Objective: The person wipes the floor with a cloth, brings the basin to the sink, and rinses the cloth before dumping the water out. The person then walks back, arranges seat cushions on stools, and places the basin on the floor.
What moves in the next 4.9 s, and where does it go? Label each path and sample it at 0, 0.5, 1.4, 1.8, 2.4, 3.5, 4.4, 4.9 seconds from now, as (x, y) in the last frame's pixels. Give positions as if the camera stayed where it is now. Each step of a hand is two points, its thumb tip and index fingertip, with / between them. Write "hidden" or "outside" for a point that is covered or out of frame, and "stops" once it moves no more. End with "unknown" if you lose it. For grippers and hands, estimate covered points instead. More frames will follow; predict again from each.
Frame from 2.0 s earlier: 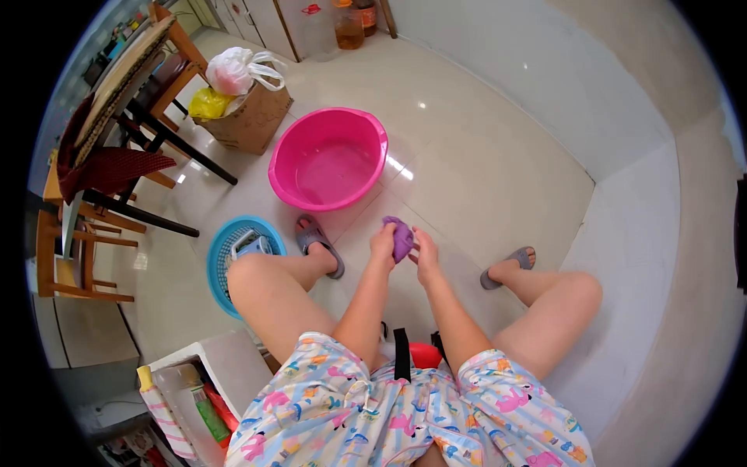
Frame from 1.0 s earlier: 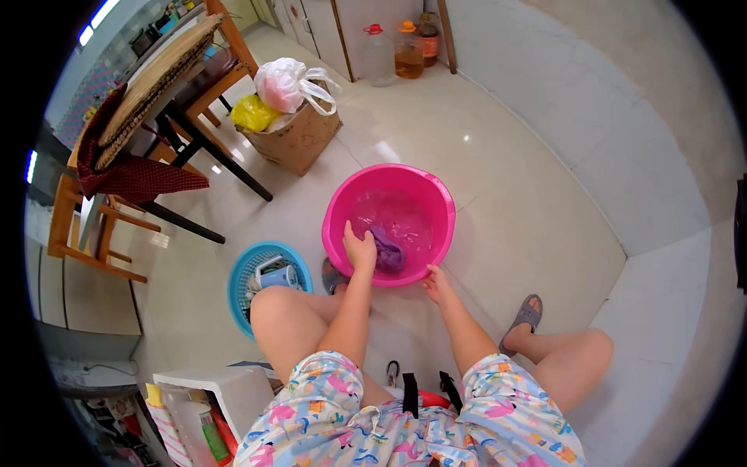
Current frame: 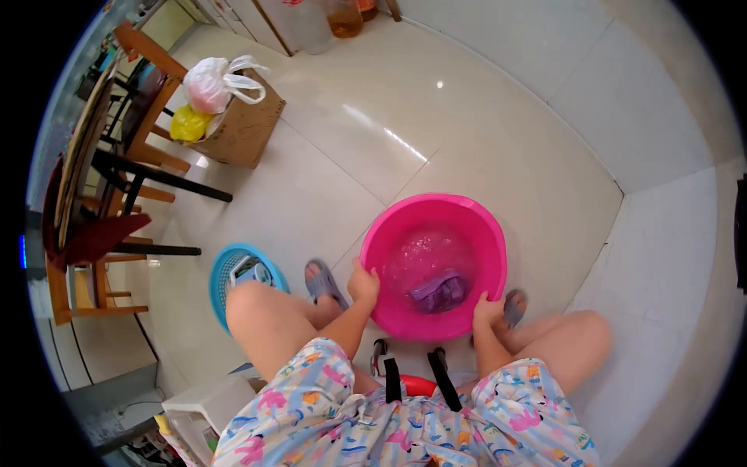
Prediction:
pink plastic basin: (433, 267) (434, 261) (439, 246) outside hidden hidden hidden hidden
left hand: (373, 269)/(360, 262) (374, 264)/(361, 257) (340, 264)/(333, 256) unknown
right hand: (487, 290)/(497, 297) (488, 291)/(497, 294) (527, 272)/(531, 270) unknown

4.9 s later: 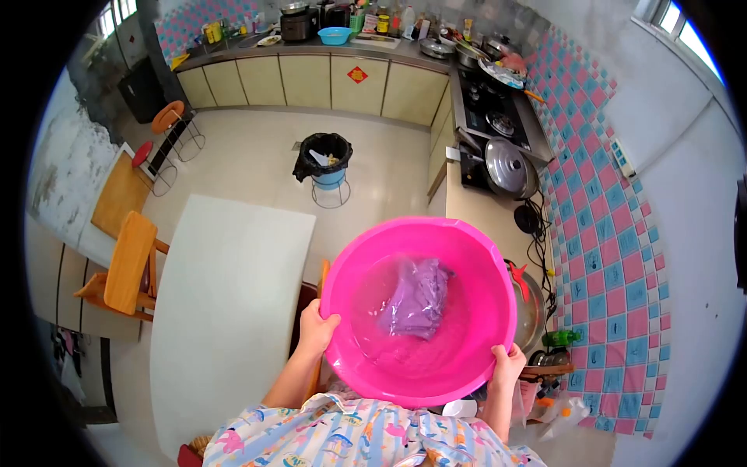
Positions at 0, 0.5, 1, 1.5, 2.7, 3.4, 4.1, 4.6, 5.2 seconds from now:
pink plastic basin: (418, 312) (395, 262) (395, 194) (369, 140) (306, 78) (254, 77) (221, 62) (212, 51) (215, 41)
left hand: (338, 315)/(336, 306) (320, 284)/(315, 275) (334, 217)/(329, 209) (320, 160)/(316, 156) (267, 87)/(266, 88) (221, 85)/(220, 86) (195, 67)/(195, 68) (192, 57)/(191, 58) (197, 41)/(197, 42)
right hand: (496, 346)/(496, 344) (481, 273)/(480, 272) (471, 190)/(469, 190) (431, 121)/(430, 121) (344, 56)/(344, 57) (282, 57)/(283, 59) (245, 45)/(246, 47) (233, 35)/(233, 36) (232, 32)/(232, 32)

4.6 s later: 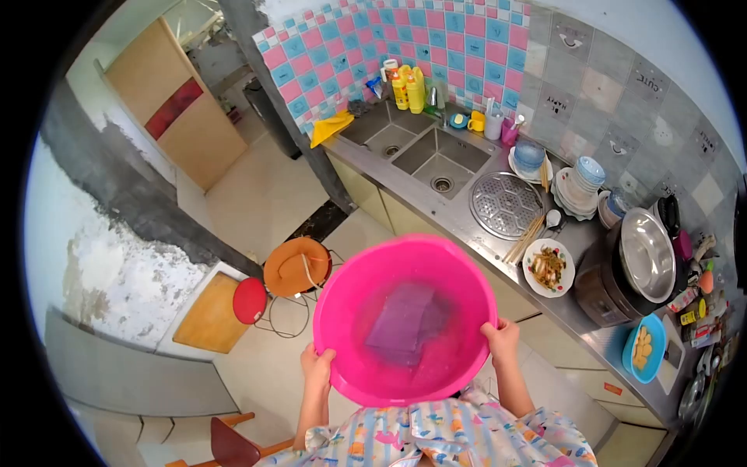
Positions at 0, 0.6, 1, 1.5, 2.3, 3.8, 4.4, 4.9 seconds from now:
pink plastic basin: (405, 321) (417, 189) (425, 172) (426, 164) (426, 164) (426, 164) (426, 164) (423, 157)
purple cloth: (407, 323) (407, 323) (407, 323) (407, 323) (427, 181) (420, 185) (430, 192) (406, 150)
left hand: (333, 351)/(330, 342) (359, 178)/(359, 173) (376, 152)/(378, 149) (386, 121)/(388, 109) (424, 156)/(425, 162) (416, 148)/(419, 162) (424, 133)/(411, 164) (401, 130)/(406, 128)
right hand: (485, 326)/(483, 324) (474, 208)/(474, 209) (458, 201)/(461, 203) (446, 175)/(454, 167) (428, 143)/(424, 146) (429, 160)/(430, 162) (433, 157)/(435, 160) (422, 187)/(436, 194)

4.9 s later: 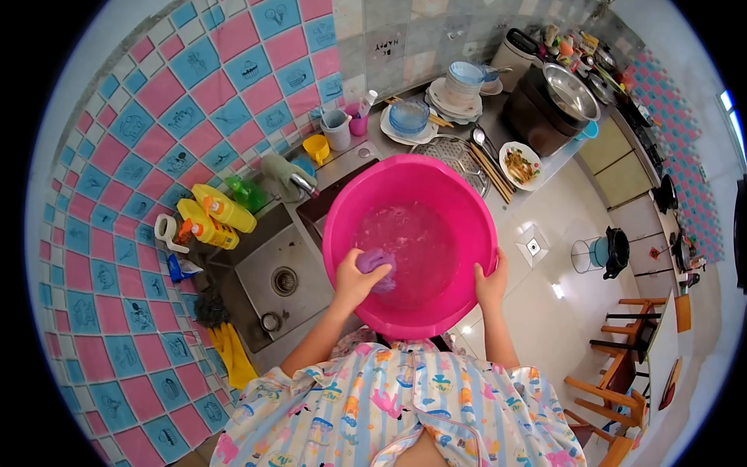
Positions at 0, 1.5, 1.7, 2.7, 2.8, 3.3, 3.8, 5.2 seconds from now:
pink plastic basin: (410, 246) (397, 186) (389, 169) (373, 189) (367, 201) (358, 210) stops
purple cloth: (377, 267) (388, 250) (378, 248) (332, 237) stops
chrome faucet lever: (264, 207) (264, 207) (264, 207) (264, 207) (264, 207) (264, 207) (272, 191) (268, 193)
left hand: (387, 266)/(372, 257) (369, 240)/(366, 237) (357, 239)/(355, 236) (314, 231)/(309, 230) (319, 230)/(311, 228) (293, 209)/(287, 202) (271, 190)/(273, 192) (300, 245)/(299, 231)
right hand: (478, 262)/(497, 248) (408, 157)/(409, 129) (415, 150)/(415, 119) (423, 197)/(434, 171) (427, 206)/(437, 187) (417, 212)/(433, 197) (418, 216)/(431, 202) (338, 239)/(327, 228)

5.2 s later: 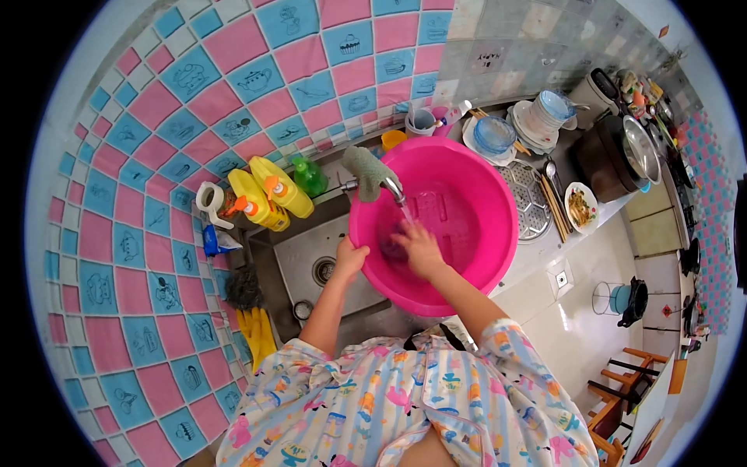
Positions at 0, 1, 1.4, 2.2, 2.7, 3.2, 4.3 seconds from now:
purple cloth: (396, 244) (410, 239) (412, 227) (416, 237) (400, 237) stops
left hand: (368, 249)/(369, 233) (412, 232)/(418, 224) (415, 225)/(422, 220) (412, 222)/(414, 226) (386, 220)/(389, 219) (404, 222)/(415, 225) (395, 218)/(399, 224)
right hand: (411, 251)/(400, 238) (421, 223)/(434, 211) (413, 230)/(413, 216) (428, 221)/(434, 220) (432, 222)/(428, 222) (402, 233)/(413, 234) (435, 220)/(434, 217)

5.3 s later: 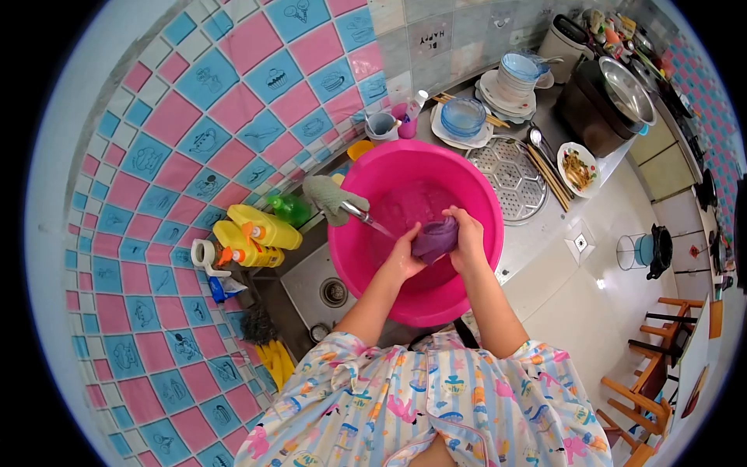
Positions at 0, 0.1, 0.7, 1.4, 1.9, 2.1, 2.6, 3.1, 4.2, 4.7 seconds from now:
purple cloth: (434, 241) (431, 245) (426, 238) (419, 237) (404, 252) (405, 256) (398, 244) (398, 252) (409, 238) (399, 243)
left hand: (416, 224)/(433, 228) (410, 230)/(420, 231) (354, 249)/(361, 248) (387, 243)/(396, 248) (392, 236)/(412, 241) (396, 233)/(414, 234) (388, 243)/(406, 249) (391, 231)/(405, 234) (343, 232)/(346, 228) (392, 243)/(409, 247)
right hand: (452, 209)/(445, 211) (441, 216)/(442, 215) (488, 204)/(488, 197) (405, 259)/(412, 234) (381, 263)/(388, 266) (410, 230)/(417, 236) (397, 255)/(404, 244) (398, 235)/(410, 240) (454, 208)/(458, 200) (398, 253)/(405, 243)

